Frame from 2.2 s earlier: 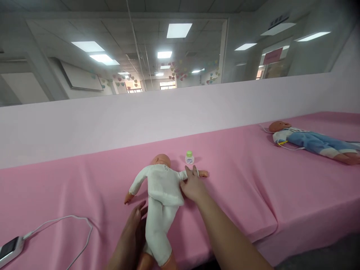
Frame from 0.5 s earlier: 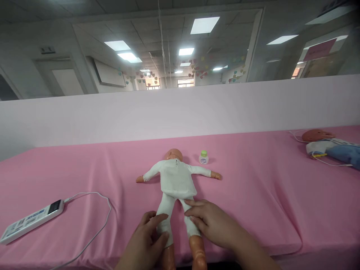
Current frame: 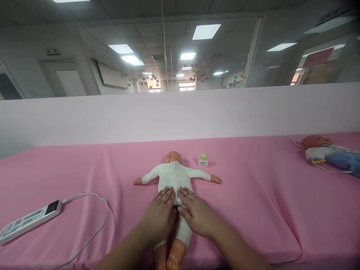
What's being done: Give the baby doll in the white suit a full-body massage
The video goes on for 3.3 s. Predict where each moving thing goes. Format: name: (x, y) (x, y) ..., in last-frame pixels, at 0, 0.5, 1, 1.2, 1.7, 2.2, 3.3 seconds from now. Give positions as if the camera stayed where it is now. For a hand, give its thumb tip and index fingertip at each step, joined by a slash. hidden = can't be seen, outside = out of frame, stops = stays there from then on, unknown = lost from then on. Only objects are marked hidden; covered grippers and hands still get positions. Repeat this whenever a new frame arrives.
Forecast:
left hand: (173, 209)/(177, 193) (171, 202)/(176, 187) (174, 205)/(176, 187) (173, 199)/(174, 183) (172, 189)/(172, 177) (171, 190)/(172, 179) (172, 180)/(174, 171)
right hand: (179, 208)/(177, 190) (176, 205)/(175, 185) (173, 203)/(173, 185) (173, 199)/(175, 181) (173, 194)/(177, 177) (173, 193)/(176, 178) (172, 181)/(176, 171)

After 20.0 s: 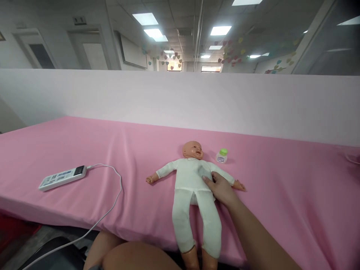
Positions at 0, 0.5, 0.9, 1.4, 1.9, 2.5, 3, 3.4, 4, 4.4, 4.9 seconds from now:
right hand: (204, 176)/(210, 182) (205, 179)/(212, 186) (205, 154)/(205, 157) (202, 145)/(199, 144) (197, 145)/(198, 144) (197, 148)/(199, 143) (198, 146)/(200, 144) (200, 148)/(201, 143) (196, 147)/(200, 143) (201, 146)/(200, 143) (197, 148)/(200, 143)

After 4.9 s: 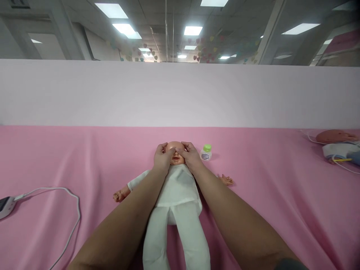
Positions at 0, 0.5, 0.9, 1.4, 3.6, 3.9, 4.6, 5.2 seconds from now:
left hand: (174, 148)/(168, 144) (169, 147)/(169, 145) (173, 150)/(168, 144) (168, 147)/(168, 145) (177, 156)/(169, 142) (177, 155)/(168, 141) (172, 151)/(167, 142) (176, 155)/(167, 142)
right hand: (178, 150)/(181, 143) (181, 147)/(181, 144) (177, 151)/(181, 143) (180, 146)/(180, 144) (180, 150)/(182, 142) (176, 157)/(185, 141) (181, 149)/(181, 141) (175, 155)/(182, 142)

